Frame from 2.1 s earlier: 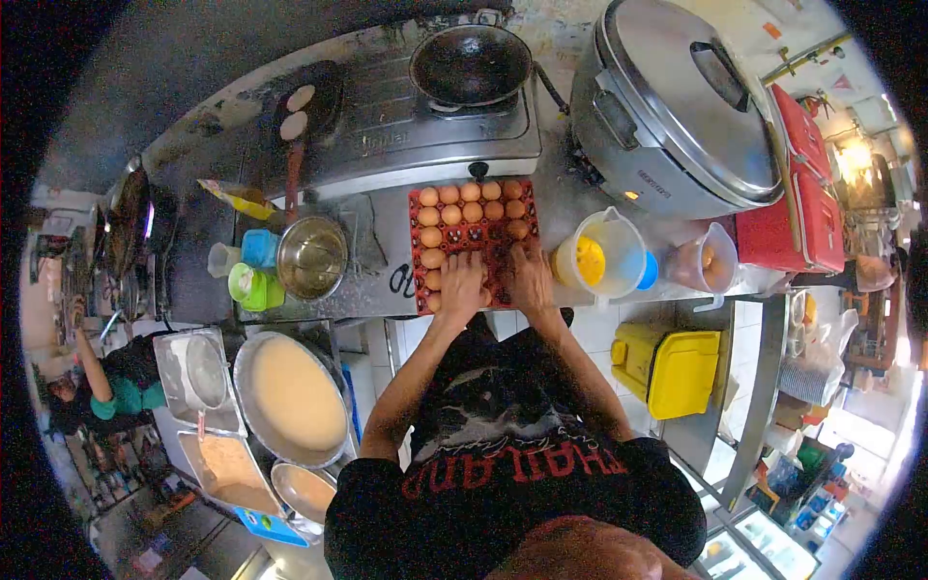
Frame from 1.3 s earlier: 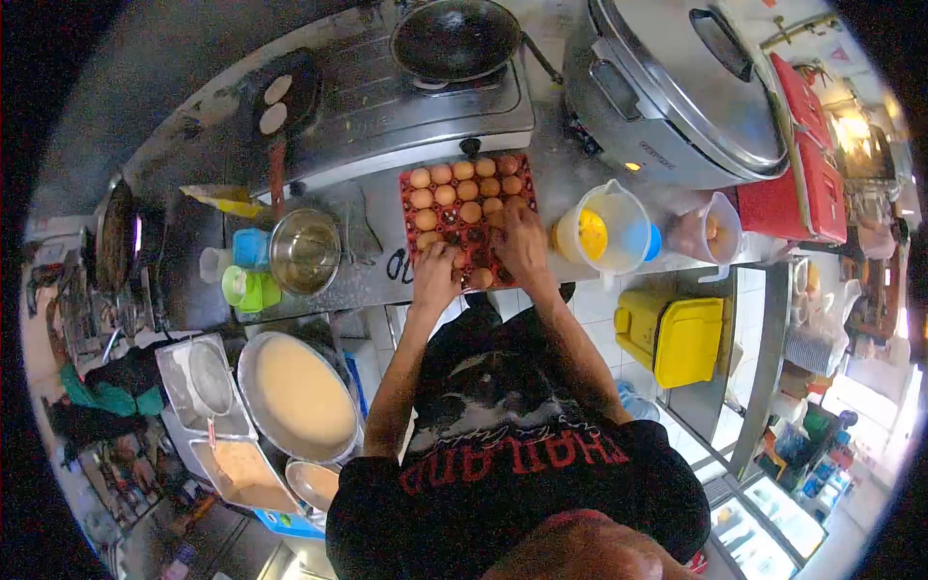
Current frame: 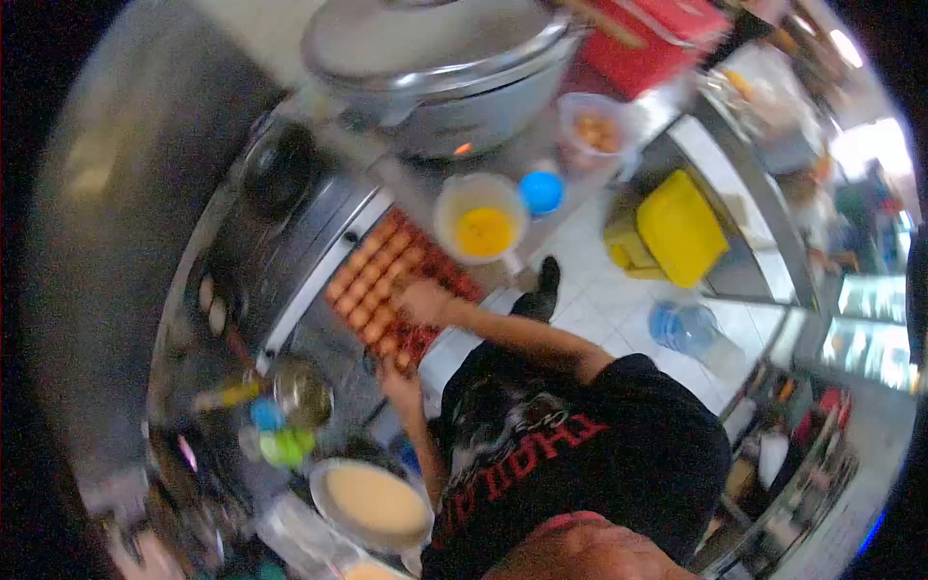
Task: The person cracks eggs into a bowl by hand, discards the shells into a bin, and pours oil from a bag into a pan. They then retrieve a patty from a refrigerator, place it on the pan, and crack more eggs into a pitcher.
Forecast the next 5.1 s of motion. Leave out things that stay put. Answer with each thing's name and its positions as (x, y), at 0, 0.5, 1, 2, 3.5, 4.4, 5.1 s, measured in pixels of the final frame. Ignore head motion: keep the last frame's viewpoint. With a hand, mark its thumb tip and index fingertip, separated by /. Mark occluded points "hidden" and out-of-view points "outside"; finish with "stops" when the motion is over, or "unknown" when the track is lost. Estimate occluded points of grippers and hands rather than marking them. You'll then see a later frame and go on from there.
brown egg: hidden (378, 347) (388, 342) (428, 269) stops
left hand: (412, 361)/(393, 350) (405, 300)/(390, 290) (396, 349)/(377, 338) (455, 290)/(428, 276) (488, 375)/(465, 378) (495, 322)/(490, 317) (644, 190)/(635, 180)
right hand: (405, 311)/(402, 302) (462, 304)/(448, 285) (520, 295)/(517, 280) (589, 135)/(588, 132) (483, 314)/(463, 294) (607, 138)/(603, 128) (591, 144)/(574, 130)

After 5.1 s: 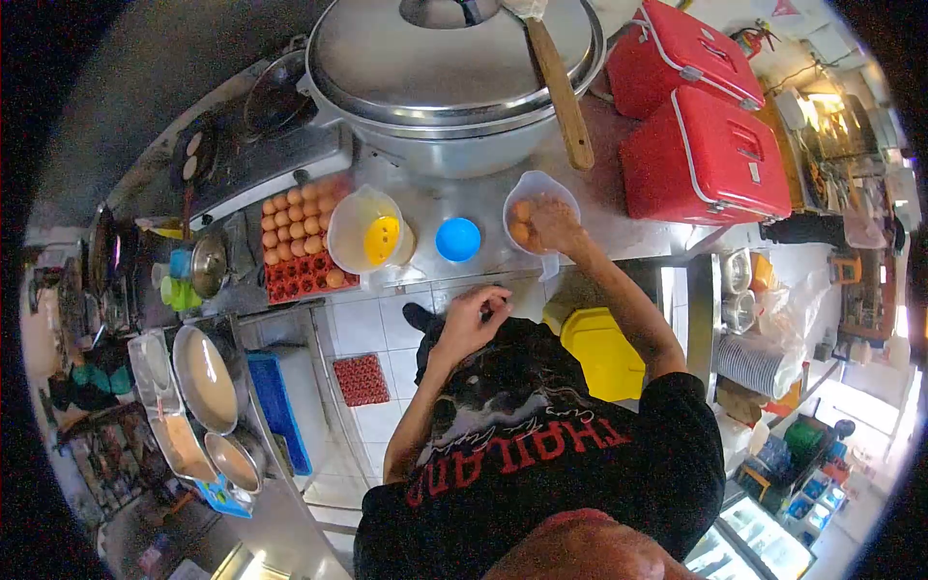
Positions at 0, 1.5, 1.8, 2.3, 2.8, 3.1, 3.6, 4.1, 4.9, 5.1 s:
brown egg: hidden hidden (532, 216) (530, 202) (533, 216) (456, 235) (442, 236) (442, 239) (458, 239) (459, 238)
brown egg: hidden hidden hidden (562, 219) (567, 222) (544, 221) (451, 230) (471, 239) (474, 246) (475, 246)
left hand: (507, 308)/(506, 293) (502, 272)/(504, 261) (523, 226)/(515, 197) (529, 203)/(531, 187) (539, 224)/(536, 200) (465, 242)/(460, 217) (447, 249)/(444, 225) (447, 250)/(446, 224) (451, 245)/(453, 229) (453, 244)/(454, 227)
right hand: (533, 230)/(531, 207) (530, 225)/(529, 212) (542, 225)/(538, 203) (574, 207)/(561, 201) (560, 217)/(568, 204) (535, 231)/(545, 212) (447, 242)/(457, 218) (453, 242)/(462, 229) (460, 248)/(468, 232) (460, 249)/(467, 233)

